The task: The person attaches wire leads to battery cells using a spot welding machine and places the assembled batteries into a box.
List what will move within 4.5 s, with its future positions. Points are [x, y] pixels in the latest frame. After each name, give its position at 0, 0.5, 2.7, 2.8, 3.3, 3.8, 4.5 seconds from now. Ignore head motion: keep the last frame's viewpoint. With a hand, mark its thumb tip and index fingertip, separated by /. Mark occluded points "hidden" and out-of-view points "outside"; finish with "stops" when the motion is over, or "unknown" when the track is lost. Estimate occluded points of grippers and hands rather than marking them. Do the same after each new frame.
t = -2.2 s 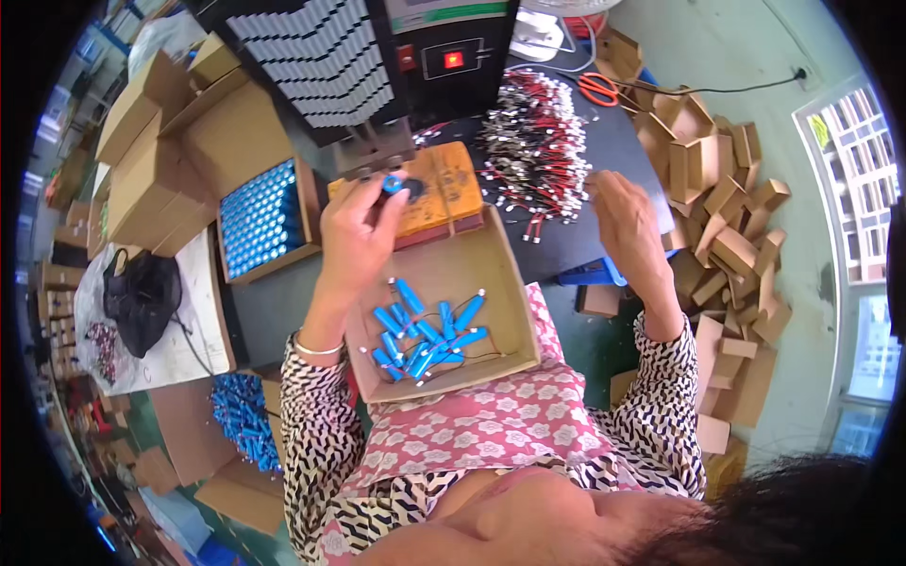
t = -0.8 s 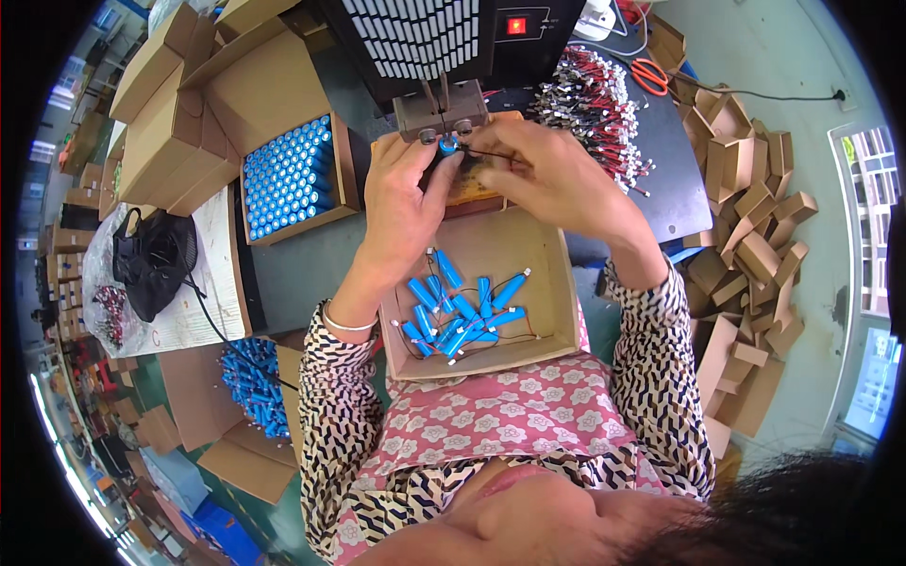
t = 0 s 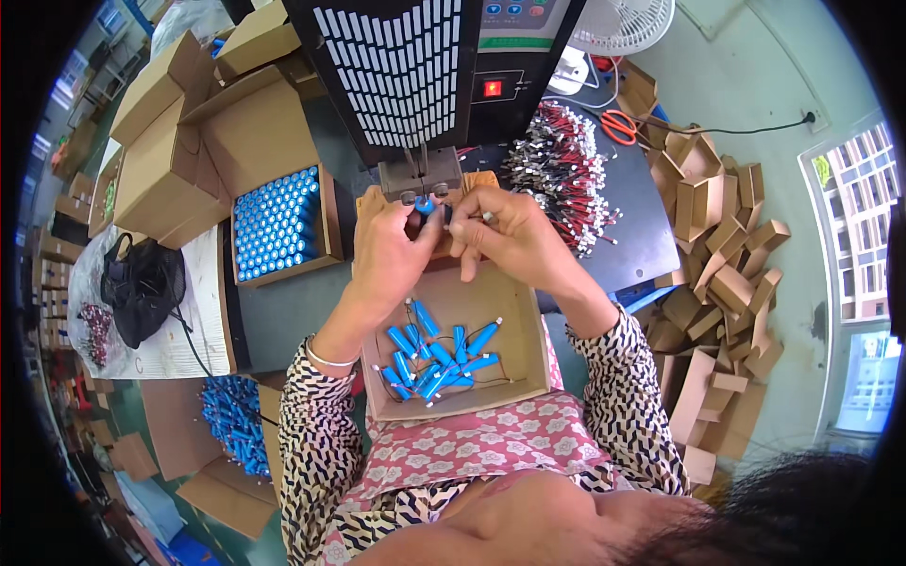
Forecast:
blue battery cell: hidden hidden hidden hidden [291, 188] [412, 203] [420, 204]
red and black wire lead: [470, 216] [454, 199] hidden hidden hidden hidden hidden
red and black wire lead: hidden hidden hidden hidden [577, 206] [483, 237] [442, 199]
left hand: [427, 221]/[420, 205] [427, 213]/[428, 198] [309, 209]/[305, 188] [309, 199]/[308, 178] [299, 199]/[292, 182] [411, 211]/[404, 190] [424, 213]/[425, 201]
right hand: [456, 225]/[457, 232] [438, 199]/[441, 217] [578, 247]/[568, 232] [578, 256]/[570, 239] [576, 243]/[572, 224] [489, 244]/[486, 239] [440, 208]/[446, 216]

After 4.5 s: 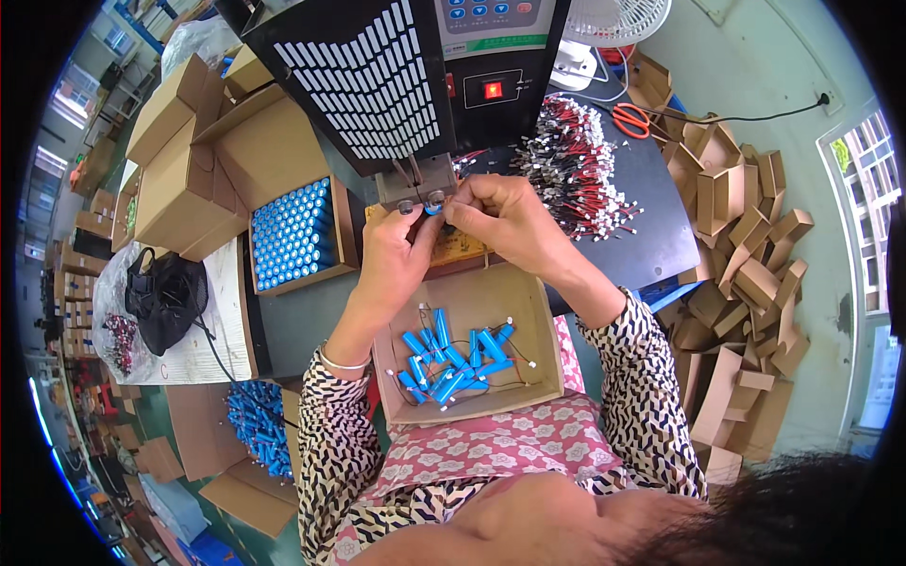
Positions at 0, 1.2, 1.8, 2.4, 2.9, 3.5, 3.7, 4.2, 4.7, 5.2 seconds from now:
blue battery cell: hidden hidden hidden hidden hidden [457, 210] [401, 228] [432, 210] [431, 212] [414, 225]
red and black wire lead: hidden hidden hidden hidden hidden [648, 219] [634, 221] [455, 213] [463, 206] [460, 236]
left hand: [438, 217]/[438, 205] [435, 223]/[431, 204] [433, 223]/[436, 199] [322, 220]/[310, 207] [318, 221]/[306, 210] [445, 230]/[442, 207] [423, 215]/[411, 203] [441, 219]/[443, 197] [435, 225]/[435, 209] [424, 224]/[415, 215]
right hand: [452, 212]/[460, 219] [466, 226]/[462, 224] [442, 206]/[454, 208] [553, 318]/[554, 313] [647, 227]/[639, 214] [658, 233]/[650, 209] [654, 229]/[650, 220] [469, 220]/[471, 222] [447, 206]/[457, 213] [494, 270]/[471, 228]

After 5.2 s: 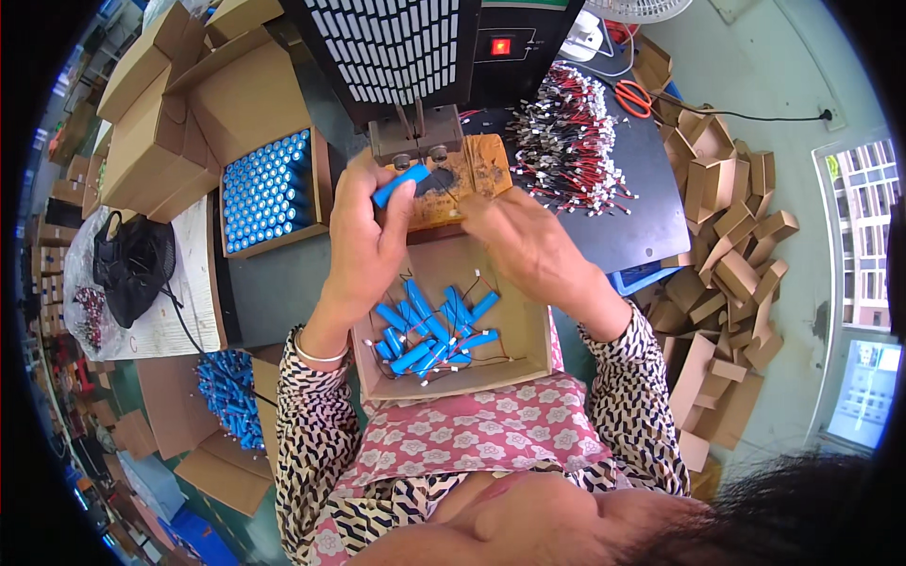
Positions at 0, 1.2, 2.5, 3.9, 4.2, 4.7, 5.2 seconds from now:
blue battery cell: [401, 184] [426, 169] [479, 353] stops
blue battery cell: hidden hidden [298, 150] [425, 171] [426, 171] [430, 165] [415, 168]
red and black wire lead: [453, 198] [454, 163] hidden hidden hidden hidden hidden
red and black wire lead: hidden hidden [614, 185] [462, 181] [452, 168] [461, 160] [448, 193]
left hand: [414, 183]/[404, 173] [423, 183]/[433, 154] [296, 166]/[292, 143] [427, 184]/[432, 161] [424, 183]/[430, 156] [431, 178]/[438, 154] [423, 180]/[417, 169]
right hand: [487, 237]/[466, 190] [443, 166]/[454, 173] [625, 208]/[623, 198] [467, 188]/[468, 192] [445, 168]/[454, 177] [453, 165]/[459, 168] [476, 221]/[455, 199]

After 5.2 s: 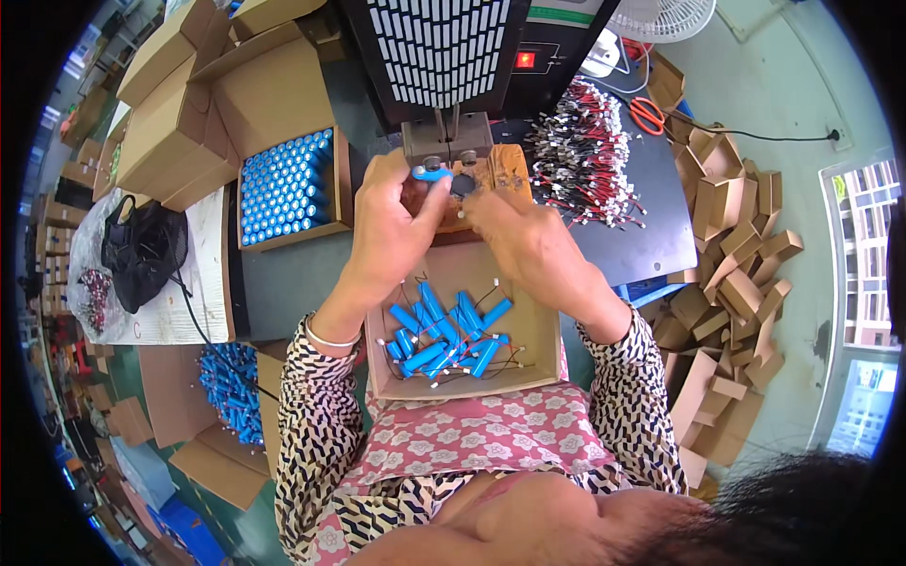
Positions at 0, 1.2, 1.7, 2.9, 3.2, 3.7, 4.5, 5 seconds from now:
blue battery cell: [432, 174] [448, 198] hidden hidden hidden hidden hidden hidden
blue battery cell: hidden hidden [322, 140] [395, 178] [414, 173] [442, 171] [439, 171] [425, 171]
red and black wire lead: hidden hidden hidden [625, 212] [634, 206] [466, 178] [480, 172] [465, 192]
left hand: [439, 186]/[434, 175] [423, 195]/[430, 170] [323, 151]/[317, 132] [403, 184]/[403, 168] [427, 184]/[432, 163] [446, 181]/[453, 160] [442, 184]/[444, 168] [435, 184]/[430, 174]
right hand: [489, 228]/[471, 205] [478, 212]/[477, 207] [614, 243]/[613, 225] [630, 236]/[632, 221] [650, 234]/[646, 222] [472, 183]/[475, 184] [470, 176]/[468, 170] [491, 206]/[477, 185]

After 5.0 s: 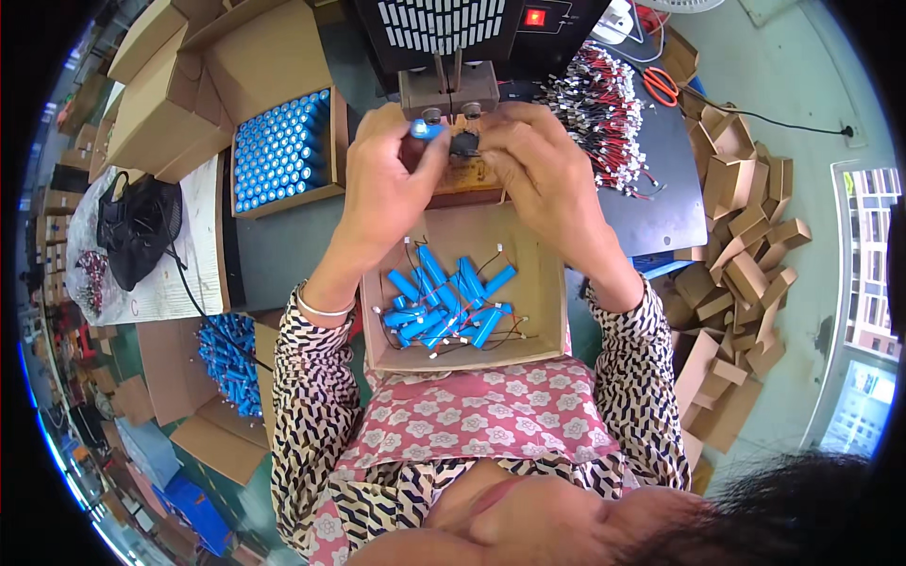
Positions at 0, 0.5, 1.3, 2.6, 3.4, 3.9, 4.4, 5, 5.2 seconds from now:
blue battery cell: [428, 129] [450, 132] [453, 187] [425, 220] stops
blue battery cell: hidden hidden hidden [437, 139] [446, 133] [448, 135] [450, 140] [451, 134] [457, 134]
red and black wire lead: [471, 150] [481, 123] [478, 190] hidden hidden hidden hidden hidden hidden
red and black wire lead: hidden hidden hidden [582, 178] [479, 128] [480, 139] [480, 145] [485, 129] [490, 130]
left hand: [439, 143]/[433, 131] [454, 140]/[457, 119] [372, 116]/[373, 104] [443, 150]/[448, 136] [444, 150]/[452, 121] [447, 147]/[447, 128] [453, 149]/[449, 134] [449, 147]/[461, 119] [452, 146]/[465, 121]
right hand: [498, 166]/[485, 143] [466, 127]/[467, 133] [494, 202]/[489, 187] [588, 187]/[592, 190] [464, 132]/[473, 139] [491, 185]/[492, 139] [490, 156]/[485, 157] [470, 134]/[483, 145] [476, 131]/[486, 143]

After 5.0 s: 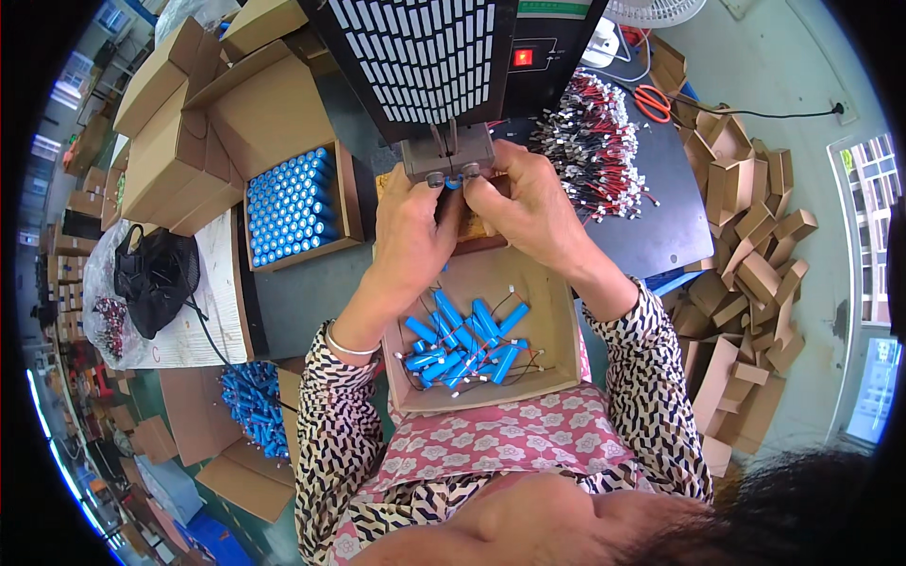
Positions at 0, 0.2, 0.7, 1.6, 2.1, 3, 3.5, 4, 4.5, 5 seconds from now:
blue battery cell: [453, 184] [458, 183] [457, 297] hidden hidden hidden hidden hidden hidden hidden
blue battery cell: hidden hidden hidden [293, 166] [369, 171] [447, 187] [442, 178] [422, 202] [452, 183] [449, 181]
red and black wire lead: [484, 177] [489, 177] [487, 278] hidden hidden hidden hidden hidden hidden hidden
red and black wire lead: hidden hidden hidden [631, 191] [674, 205] [475, 182] [478, 186] [468, 192] [485, 180] [460, 202]
left hand: [453, 196]/[461, 169] [456, 195]/[465, 170] [374, 194]/[373, 174] [308, 157]/[297, 155] [359, 170]/[352, 153] [446, 197]/[450, 174] [444, 194]/[445, 176] [439, 202]/[429, 190] [450, 198]/[458, 173] [448, 193]/[454, 168]
right hand: [470, 184]/[484, 192] [476, 180]/[486, 189] [524, 242]/[521, 241] [640, 215]/[639, 205] [675, 217]/[675, 214] [465, 190]/[472, 195] [477, 212]/[471, 182] [496, 225]/[490, 212] [471, 182]/[471, 182] [463, 180]/[463, 174]

